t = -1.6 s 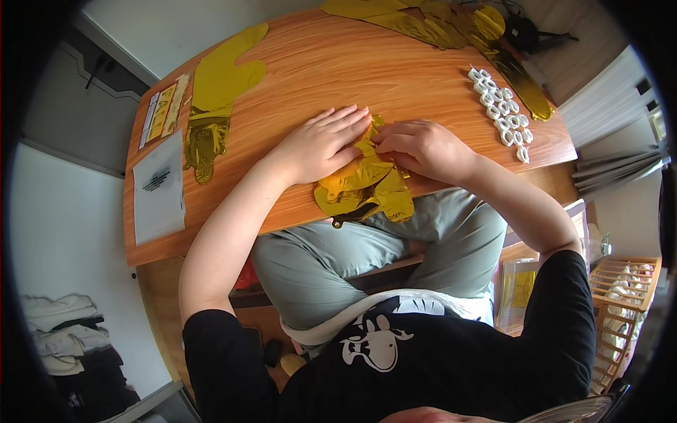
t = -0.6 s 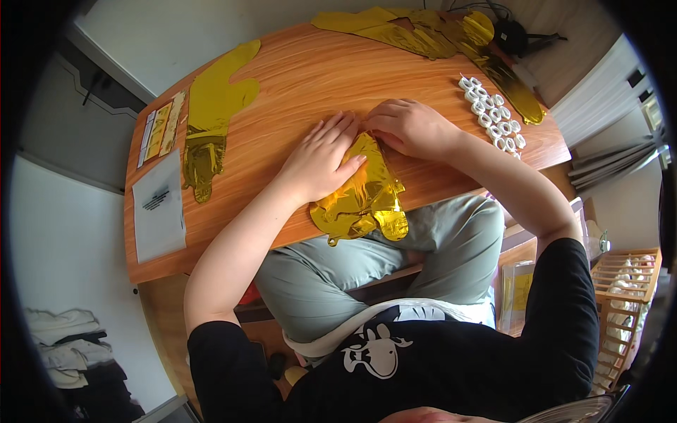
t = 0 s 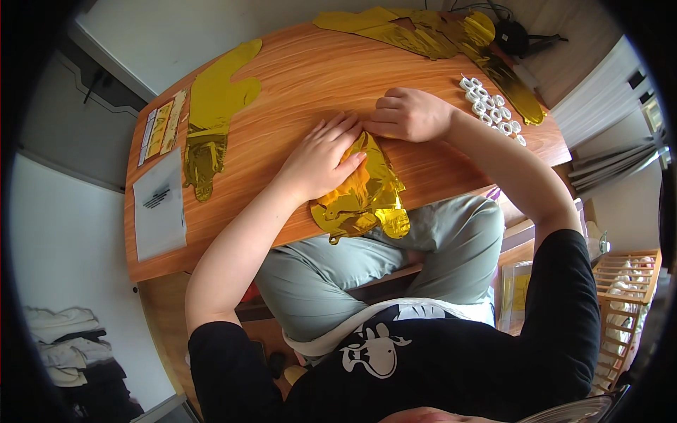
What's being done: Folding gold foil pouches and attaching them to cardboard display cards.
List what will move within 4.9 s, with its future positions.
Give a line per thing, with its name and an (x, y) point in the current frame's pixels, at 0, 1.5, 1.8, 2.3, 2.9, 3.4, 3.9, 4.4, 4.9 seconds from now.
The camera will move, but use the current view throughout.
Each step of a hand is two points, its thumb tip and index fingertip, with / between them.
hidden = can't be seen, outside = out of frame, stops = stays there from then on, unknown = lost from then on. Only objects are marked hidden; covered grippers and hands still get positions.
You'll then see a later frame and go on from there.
left hand: (363, 154)/(357, 123) (363, 155)/(358, 123) (362, 154)/(358, 124) (361, 158)/(365, 129) (360, 153)/(357, 119) (363, 159)/(376, 130) (367, 179)/(377, 135) (370, 178)/(378, 135) (359, 162)/(376, 134)
right hand: (388, 133)/(370, 124) (386, 149)/(373, 138) (391, 159)/(375, 144) (394, 165)/(377, 149) (398, 181)/(383, 168) (396, 181)/(382, 169) (403, 194)/(390, 177) (397, 177)/(381, 164) (390, 168)/(378, 157)

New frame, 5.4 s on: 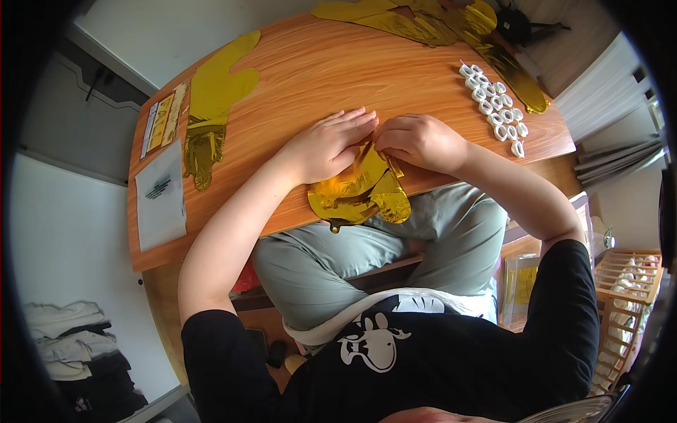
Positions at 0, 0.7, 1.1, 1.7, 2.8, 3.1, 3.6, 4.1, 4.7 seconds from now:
gold foil balloon: (360, 182) (359, 183) (357, 182) (358, 180) (359, 172) (362, 169) (357, 165) (347, 171) (350, 167)
left hand: (358, 149)/(375, 121) (357, 148)/(377, 120) (355, 146)/(377, 121) (364, 165)/(379, 121) (350, 185)/(379, 110) (352, 188)/(376, 125) (351, 194)/(372, 123) (349, 157)/(366, 116) (339, 161)/(337, 126)
right hand: (389, 152)/(382, 144) (386, 153)/(375, 144) (389, 159)/(382, 150) (397, 181)/(380, 164) (394, 171)/(383, 160) (394, 166)/(385, 157) (384, 161)/(380, 151) (368, 151)/(357, 139) (370, 170)/(375, 158)

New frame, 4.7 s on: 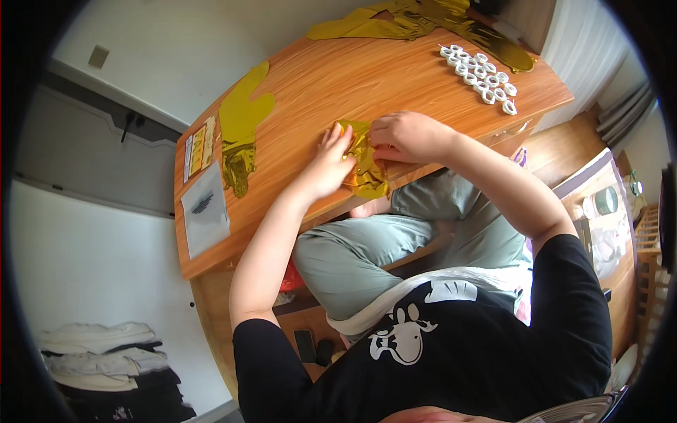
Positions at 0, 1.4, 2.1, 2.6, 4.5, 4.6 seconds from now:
left hand: (353, 156)/(347, 128) (366, 147)/(375, 120) (354, 144)/(364, 109) (343, 179)/(335, 130) (339, 189)/(338, 133) unknown
right hand: (378, 156)/(381, 146) (402, 154)/(380, 148) (365, 138)/(367, 132) (363, 143)/(371, 136) (351, 174)/(365, 148) (352, 175)/(365, 147)

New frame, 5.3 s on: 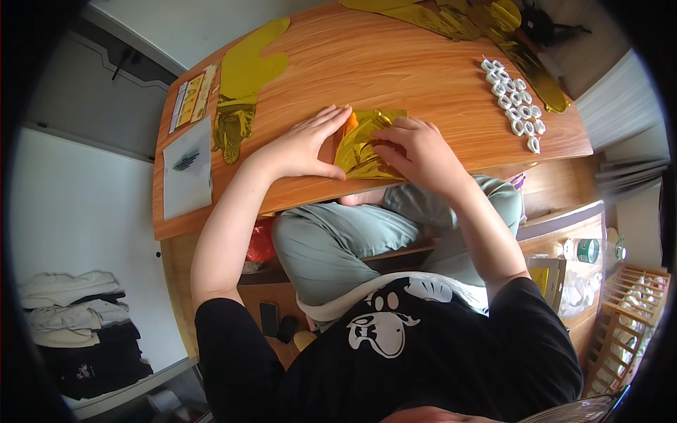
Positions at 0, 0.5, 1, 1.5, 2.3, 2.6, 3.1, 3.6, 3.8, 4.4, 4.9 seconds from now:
gold foil balloon: (367, 144) (386, 147) (388, 146) (390, 144) (374, 141) (378, 139) (377, 149) (372, 138) (368, 136) (369, 138) (365, 134)
left hand: (341, 177)/(349, 106) (383, 144)/(395, 108) (385, 145)/(395, 113) (385, 148)/(396, 113) (378, 153)/(387, 95) (381, 160)/(390, 113) (376, 146)/(394, 119) (359, 105)/(370, 104) (354, 99)/(364, 111) (361, 106)/(366, 104) (351, 99)/(360, 100)
right hand: (380, 153)/(383, 133) (403, 144)/(395, 136) (413, 169)/(404, 154) (413, 174)/(398, 155) (395, 169)/(391, 155) (395, 155)/(393, 143) (397, 142)/(392, 115) (397, 132)/(398, 108) (397, 130)/(390, 111) (371, 126)/(395, 99) (372, 124)/(387, 105)

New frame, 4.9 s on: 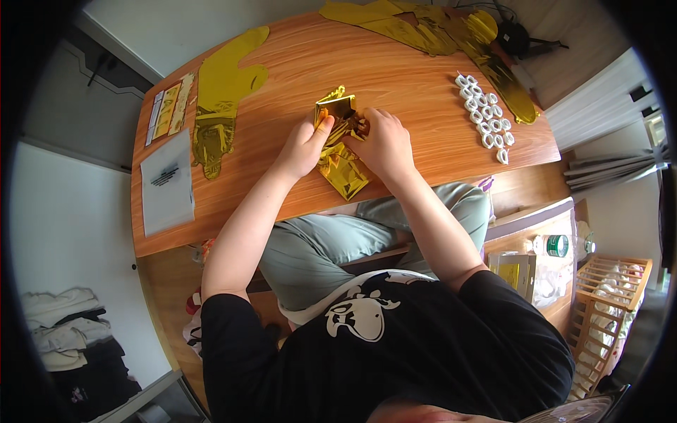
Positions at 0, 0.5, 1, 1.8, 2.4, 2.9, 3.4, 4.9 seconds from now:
gold foil balloon: (342, 149) (341, 153) (353, 158) (359, 159) (365, 159) (365, 160) (366, 161) (350, 151)
left hand: (330, 117)/(337, 115) (340, 123)/(342, 119) (346, 144)/(361, 118) (346, 162)/(369, 136) (357, 163)/(371, 140) unknown
right hand: (349, 139)/(363, 120) (350, 136)/(354, 135) (371, 155)/(370, 147) (392, 159)/(390, 148) (402, 166)/(403, 163) (410, 176)/(406, 169) (399, 184)/(395, 171) (390, 179)/(383, 173)

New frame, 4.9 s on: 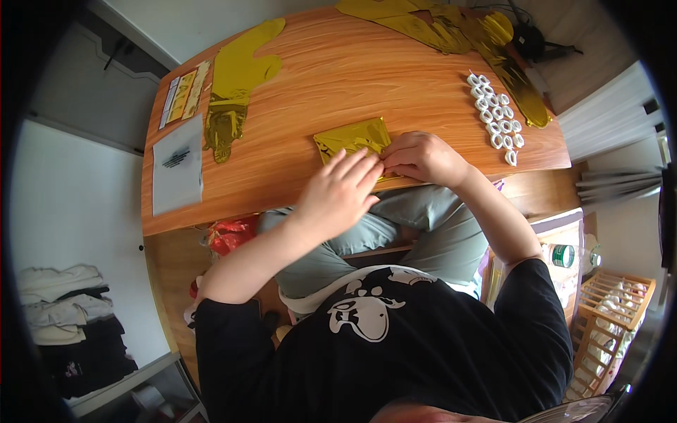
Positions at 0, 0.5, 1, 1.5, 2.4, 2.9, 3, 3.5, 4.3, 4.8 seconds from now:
left hand: (377, 197)/(379, 163) (378, 182)/(377, 154) (367, 161)/(370, 139) (320, 146)/(311, 128) (332, 125)/(316, 103) (329, 131)/(312, 117) (333, 129)/(317, 118) (332, 125)/(319, 118) (343, 132)/(338, 127) (336, 135)/(326, 119)
right hand: (396, 173)/(389, 166) (391, 164)/(389, 158) (387, 152)/(385, 146) (365, 151)/(361, 135) (370, 131)/(369, 126) (369, 130)/(368, 125) (369, 131)/(367, 124) (369, 130)/(369, 126) (367, 131)/(367, 125) (363, 129)/(370, 129)

